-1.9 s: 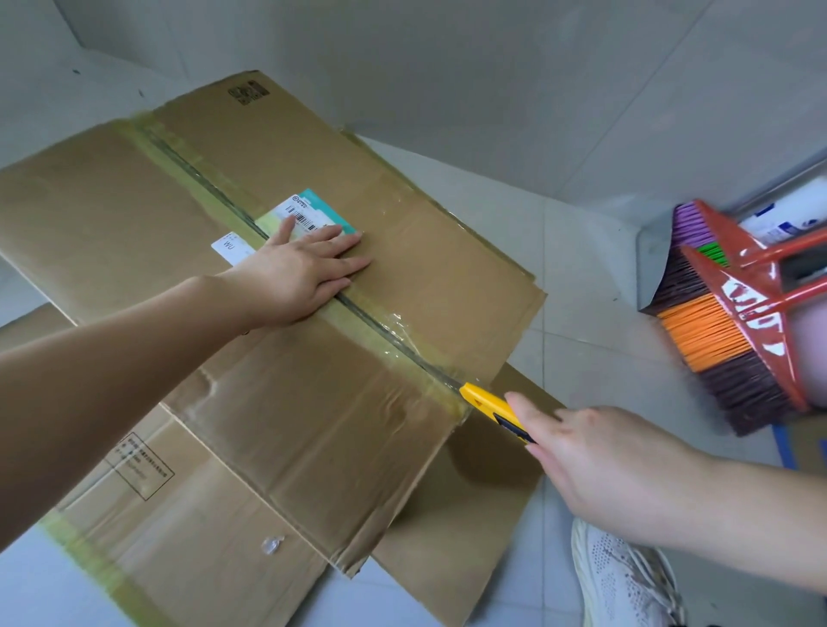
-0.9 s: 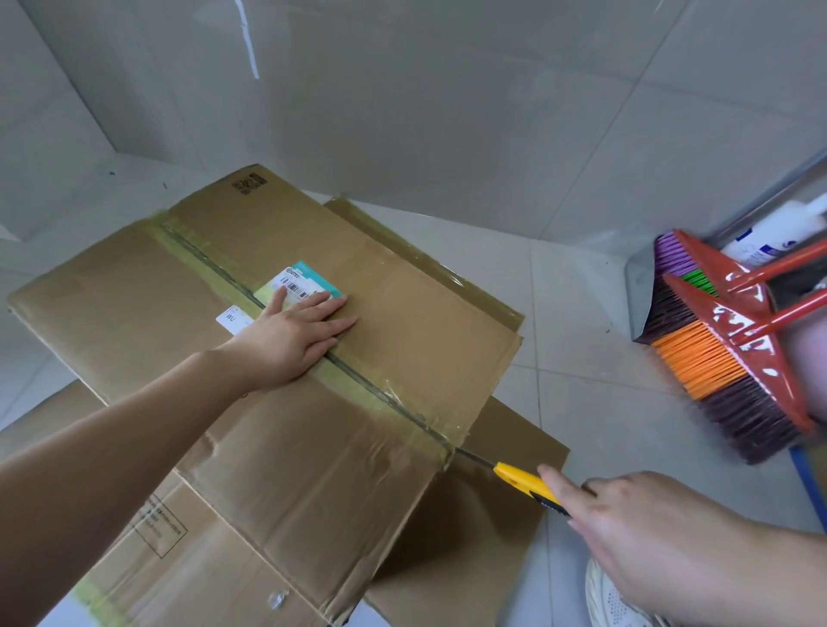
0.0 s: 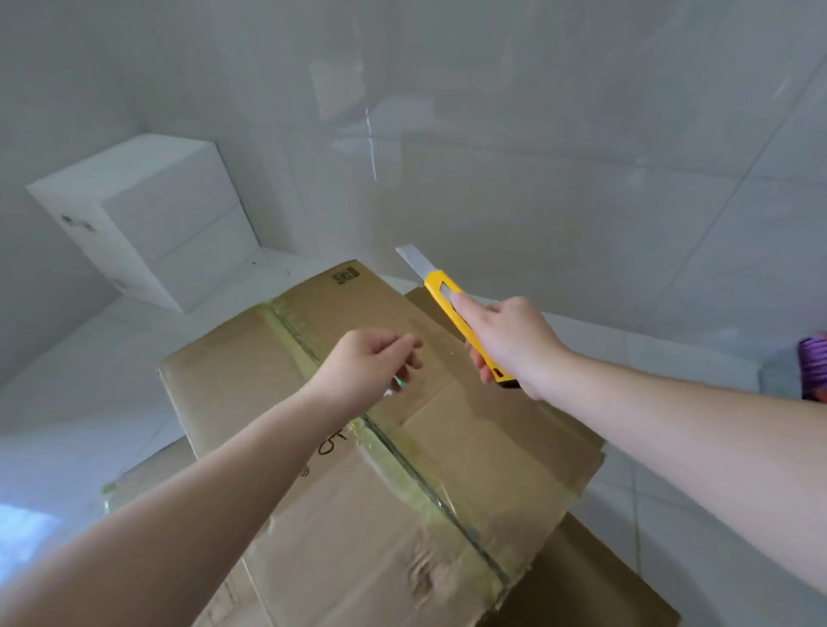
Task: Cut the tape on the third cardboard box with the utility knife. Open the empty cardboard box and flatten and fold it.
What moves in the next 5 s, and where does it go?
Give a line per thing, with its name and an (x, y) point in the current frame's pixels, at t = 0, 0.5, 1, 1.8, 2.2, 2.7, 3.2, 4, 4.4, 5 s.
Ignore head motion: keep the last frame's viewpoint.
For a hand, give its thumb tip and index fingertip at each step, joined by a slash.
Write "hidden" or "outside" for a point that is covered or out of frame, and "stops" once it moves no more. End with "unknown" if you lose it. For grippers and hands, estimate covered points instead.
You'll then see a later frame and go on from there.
yellow utility knife: (465, 323) (440, 324) (420, 311) (632, 320) (647, 361) (649, 368) stops
large cardboard box with teal label: (381, 446) (381, 446) (381, 446) (381, 446) (381, 446) (381, 446) (373, 452) (383, 445) (413, 431) (369, 458)
left hand: (408, 338)/(422, 354) (419, 285)/(455, 286) (397, 270)/(432, 267) (580, 332)/(586, 328) (564, 345)/(569, 347) (492, 329)/(496, 333) (349, 427)/(386, 425) (298, 379)/(303, 393) (245, 424)/(252, 401) (217, 478)/(153, 470)
right hand: (451, 294)/(471, 346) (425, 297)/(429, 335) (416, 336)/(379, 311) (636, 332)/(643, 338) (655, 373)/(661, 371) (543, 296)/(540, 290) (384, 434)/(384, 405) (429, 320)/(408, 306) (484, 283)/(467, 253) (416, 353)/(425, 311)

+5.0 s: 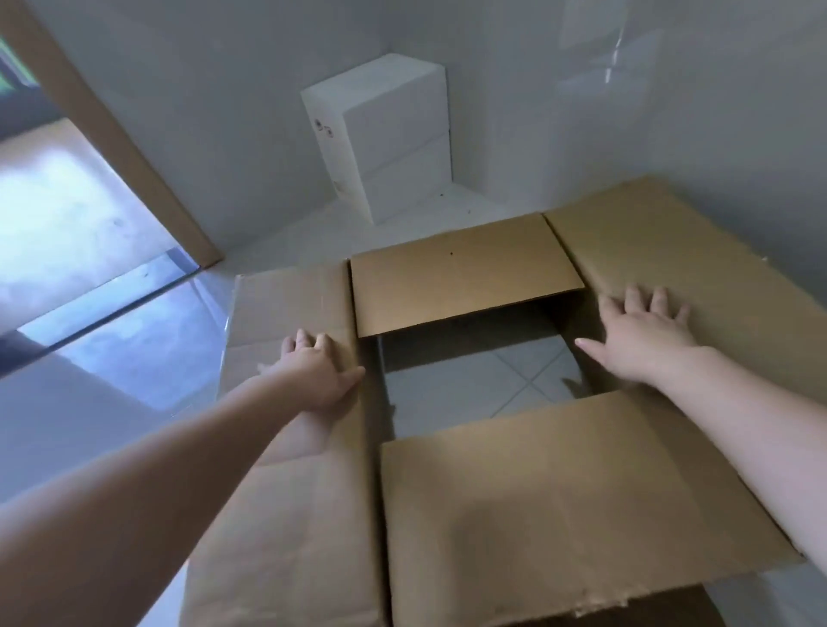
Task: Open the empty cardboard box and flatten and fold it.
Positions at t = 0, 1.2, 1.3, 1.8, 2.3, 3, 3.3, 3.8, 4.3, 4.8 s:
large cardboard box with teal label: (491, 414) (456, 488) (465, 496) (460, 478) (470, 394) (449, 360) (436, 364) (466, 389) stops
left hand: (362, 368)/(323, 341) (479, 417)/(469, 400) (497, 449)/(490, 423) (466, 451)/(465, 426) (389, 361)/(395, 336) (293, 381)/(251, 396) (296, 383)/(263, 391) (265, 402)/(250, 423) (242, 401)/(250, 402) (247, 389)/(252, 395)
right hand: (579, 334)/(608, 292) outside/(557, 561) outside/(536, 597) (460, 597)/(504, 566) (448, 316)/(458, 256) (453, 203)/(468, 140) (410, 256)/(441, 224) (576, 266)/(645, 271) (653, 304)/(693, 343) (654, 311)/(722, 347)

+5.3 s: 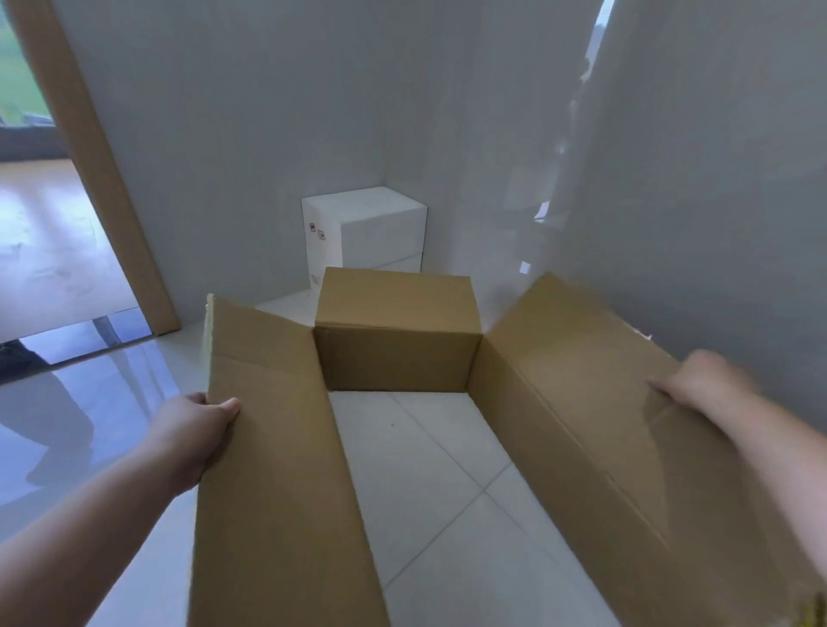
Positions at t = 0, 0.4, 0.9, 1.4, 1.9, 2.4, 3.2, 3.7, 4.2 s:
large cardboard box with teal label: (439, 459) (464, 431) (439, 458) (448, 467) (447, 470) (433, 495) (438, 497) (443, 422) (413, 338)
left hand: (240, 403)/(235, 410) (282, 348)/(282, 330) (354, 364)/(307, 296) (439, 368)/(435, 358) (441, 368)/(438, 360) (446, 326)/(407, 348) (404, 350)/(377, 345) (379, 273)/(410, 264) (323, 305)/(362, 297)
right hand: (645, 383)/(682, 388) (626, 371)/(637, 371) (604, 432)/(606, 433) (532, 580)/(508, 512) (543, 446)/(513, 397) (458, 419)/(478, 416) (524, 462)/(523, 459) (508, 309)/(536, 316) (446, 362)/(427, 375)

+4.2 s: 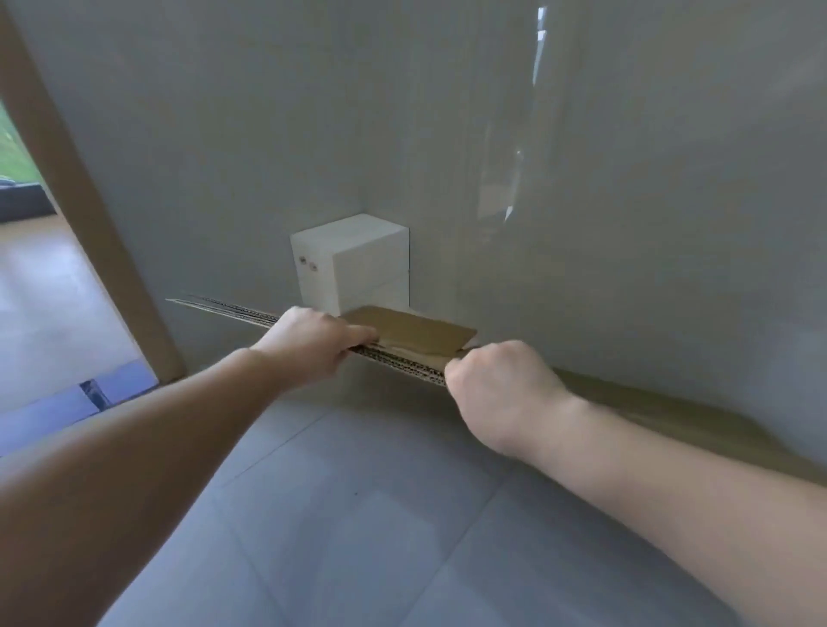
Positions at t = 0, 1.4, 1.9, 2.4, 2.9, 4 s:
large cardboard box with teal label: (439, 362) (395, 561) (418, 561) (426, 600) outside outside
left hand: (349, 342)/(381, 330) (296, 467)/(270, 445) (397, 456)/(378, 428) (409, 471)/(382, 443) (391, 486)/(370, 457) outside
right hand: (471, 378)/(456, 390) (451, 587)/(475, 540) (428, 521)/(448, 480) (433, 565)/(464, 521) outside/(437, 590) outside

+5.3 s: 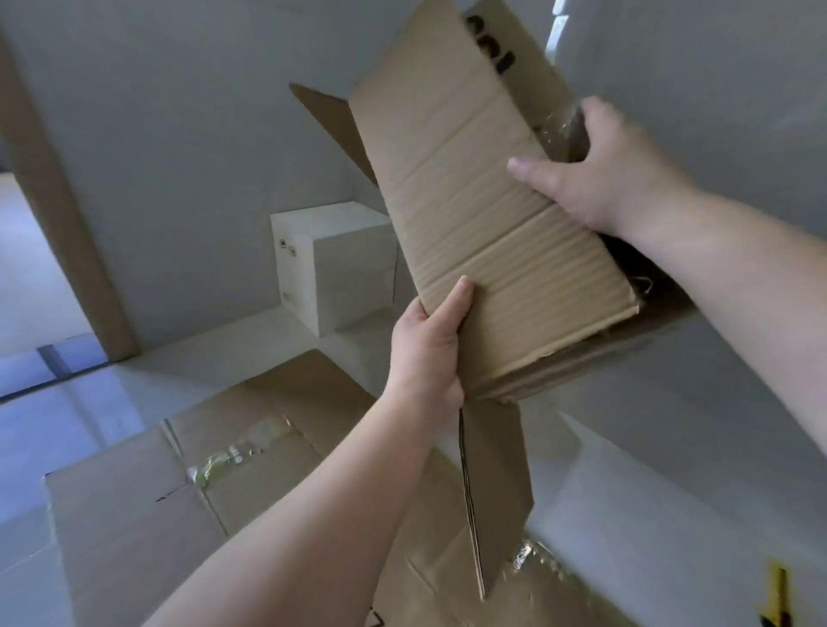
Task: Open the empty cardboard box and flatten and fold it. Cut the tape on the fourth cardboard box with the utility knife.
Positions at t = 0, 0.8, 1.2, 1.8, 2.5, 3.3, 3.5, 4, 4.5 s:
yellow utility knife: (778, 599) (778, 599) (778, 599) (778, 599) (766, 570) (575, 457) (584, 477) (586, 497) (564, 576)
smaller cardboard box with white labels: (504, 233) (389, 460) (369, 459) (369, 459) (369, 459) (369, 459) (369, 459) (335, 450) (332, 459)
left hand: (476, 284)/(471, 288) (225, 463)/(249, 485) (400, 433)/(403, 406) (701, 495)/(720, 501) (673, 510)/(700, 522) (563, 404)/(598, 411) (578, 432)/(605, 438) (565, 474)/(551, 495) (431, 571)/(400, 559)
right hand: (507, 156)/(554, 121) (296, 503)/(333, 462) (441, 457)/(460, 444) (789, 575)/(805, 597) (776, 606)/(781, 596) (593, 467)/(570, 482) (610, 460)/(587, 505) (591, 490)/(579, 506) (566, 569)/(547, 569)

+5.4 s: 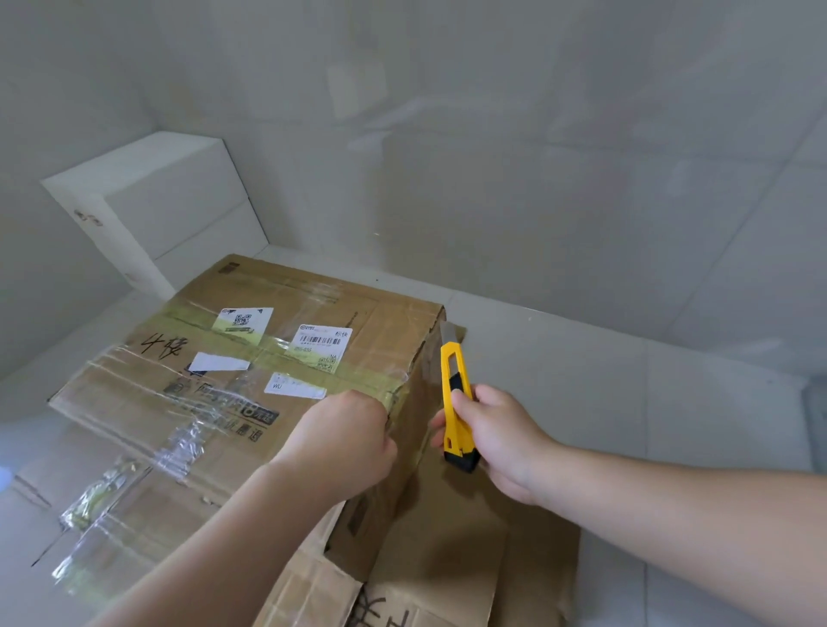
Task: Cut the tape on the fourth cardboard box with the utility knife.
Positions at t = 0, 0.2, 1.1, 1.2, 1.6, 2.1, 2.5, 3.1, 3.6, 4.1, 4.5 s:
yellow utility knife: (457, 402) (449, 395) (455, 391) (454, 391) (455, 367) (465, 390) (463, 423) (472, 421) (474, 439) (464, 496) (481, 545)
left hand: (379, 427)/(359, 443) (380, 425)/(361, 444) (380, 424)/(364, 442) (380, 424)/(364, 442) (405, 393)/(395, 412) (390, 452)/(358, 475) (393, 435)/(367, 456) (390, 435)/(371, 456) (389, 438)/(366, 458) (395, 435)/(374, 455) (378, 415)/(346, 442)
right hand: (453, 392)/(437, 400) (447, 383)/(431, 390) (453, 377)/(438, 390) (452, 378)/(437, 390) (454, 359)/(443, 370) (461, 375)/(449, 391) (453, 405)/(452, 426) (460, 402)/(467, 428) (459, 419)/(467, 445) (442, 478)/(449, 501) (454, 526)/(460, 555)

